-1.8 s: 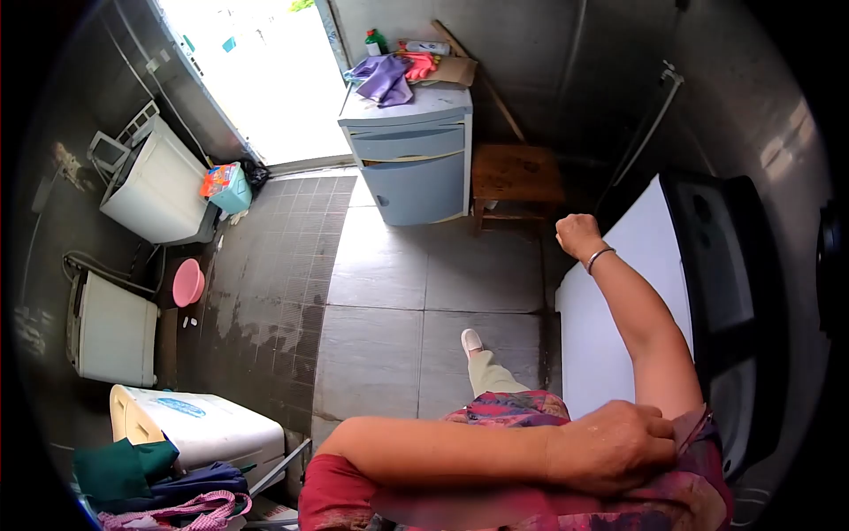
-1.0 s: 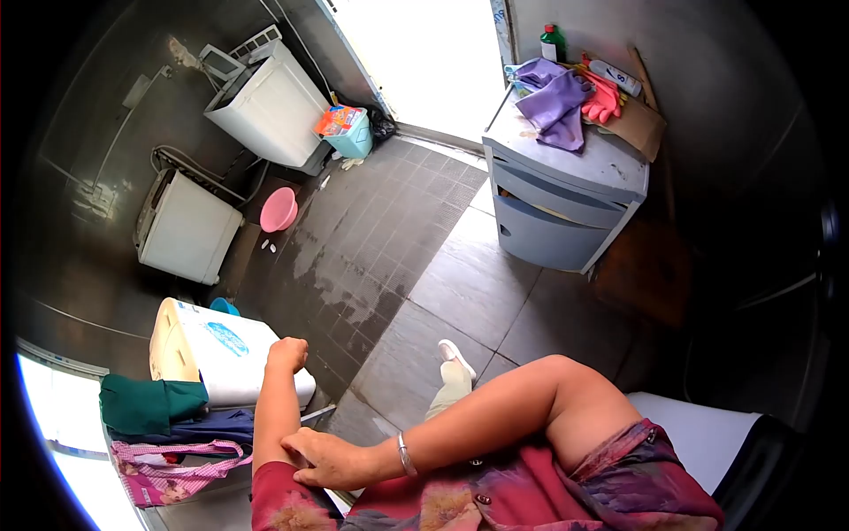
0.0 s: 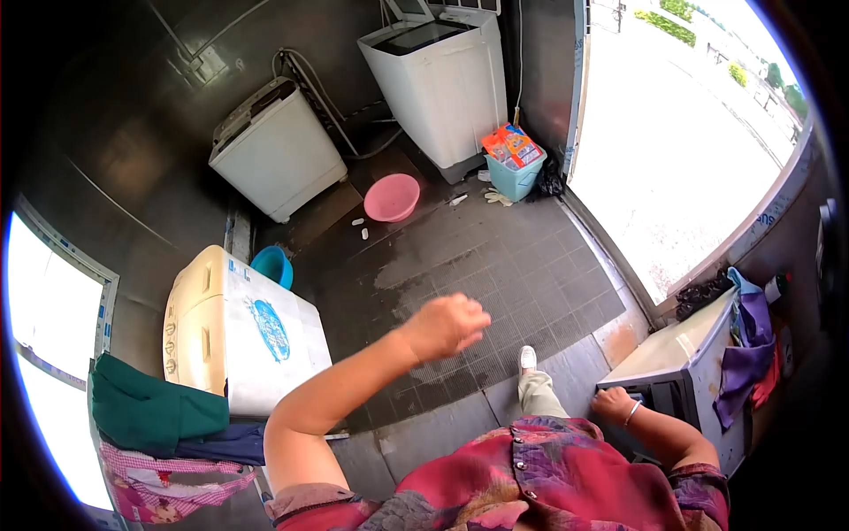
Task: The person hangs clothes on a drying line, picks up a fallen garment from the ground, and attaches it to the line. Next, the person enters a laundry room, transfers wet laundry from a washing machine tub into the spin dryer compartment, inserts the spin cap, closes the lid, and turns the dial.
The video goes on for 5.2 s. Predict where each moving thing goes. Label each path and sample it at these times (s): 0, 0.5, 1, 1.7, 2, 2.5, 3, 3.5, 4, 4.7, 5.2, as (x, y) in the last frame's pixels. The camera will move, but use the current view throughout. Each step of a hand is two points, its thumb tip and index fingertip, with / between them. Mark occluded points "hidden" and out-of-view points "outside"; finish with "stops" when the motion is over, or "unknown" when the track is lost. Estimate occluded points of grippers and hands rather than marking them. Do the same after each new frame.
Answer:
left hand: (471, 339)/(475, 326) (415, 377)/(412, 377) (440, 219)/(438, 216) (339, 263)/(340, 270) (314, 234)/(317, 237) (297, 223)/(299, 229) (261, 199)/(262, 202) (265, 189)/(266, 193) (237, 144)/(236, 144) (225, 143)/(224, 144) (225, 144)/(225, 145)
right hand: (598, 411)/(599, 408) (580, 285)/(582, 287) (352, 196)/(353, 201) (461, 186)/(464, 189) (381, 137)/(381, 141) (390, 151)/(391, 154) (316, 135)/(318, 138) (281, 106)/(280, 106) (278, 97)/(277, 96) (259, 97)/(260, 97) (269, 84)/(272, 87)

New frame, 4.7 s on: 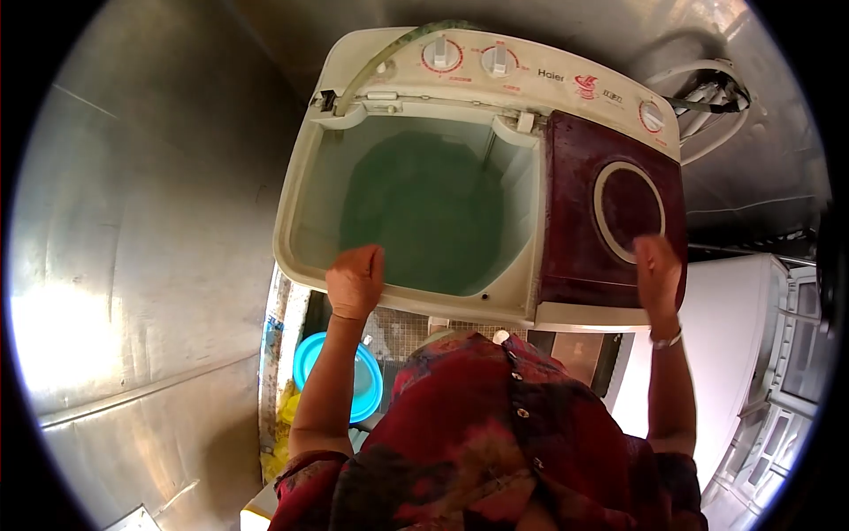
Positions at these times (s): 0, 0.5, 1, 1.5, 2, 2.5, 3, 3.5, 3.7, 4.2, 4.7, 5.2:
right hand: (643, 243)/(641, 240) (644, 97)/(639, 115) (650, 116)/(653, 120) (675, 158)/(679, 147) (663, 253)/(674, 235) (665, 249)/(672, 235) (668, 249)/(674, 234) (668, 245)/(672, 230) (667, 245)/(672, 230) stops

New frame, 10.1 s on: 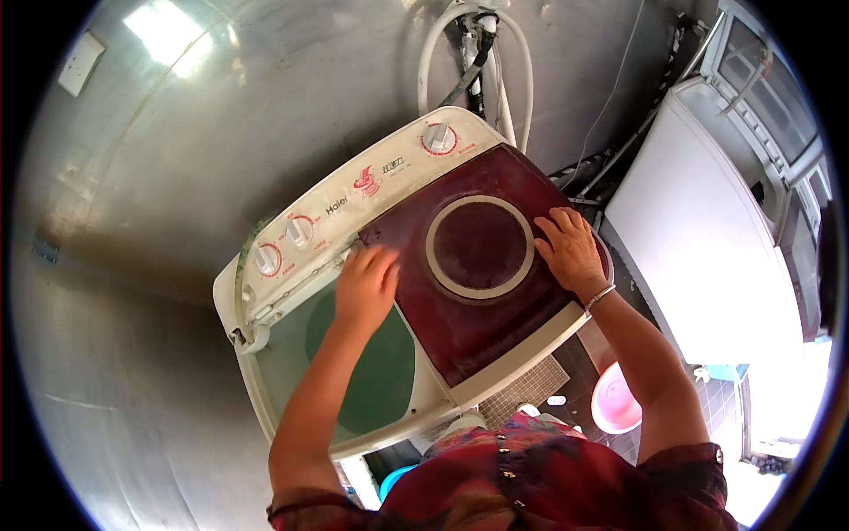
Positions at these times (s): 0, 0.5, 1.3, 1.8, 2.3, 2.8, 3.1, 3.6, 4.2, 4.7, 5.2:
white spin timer dial: (439, 138) (444, 138) (457, 142) (457, 142) hidden hidden hidden hidden hidden hidden hidden
left hand: (394, 268)/(395, 255) (442, 139)/(437, 127) (510, 316)/(521, 298) outside unknown
right hand: (540, 241)/(542, 219) (542, 236)/(543, 216) (552, 238)/(557, 226) (653, 521)/(654, 507) unknown

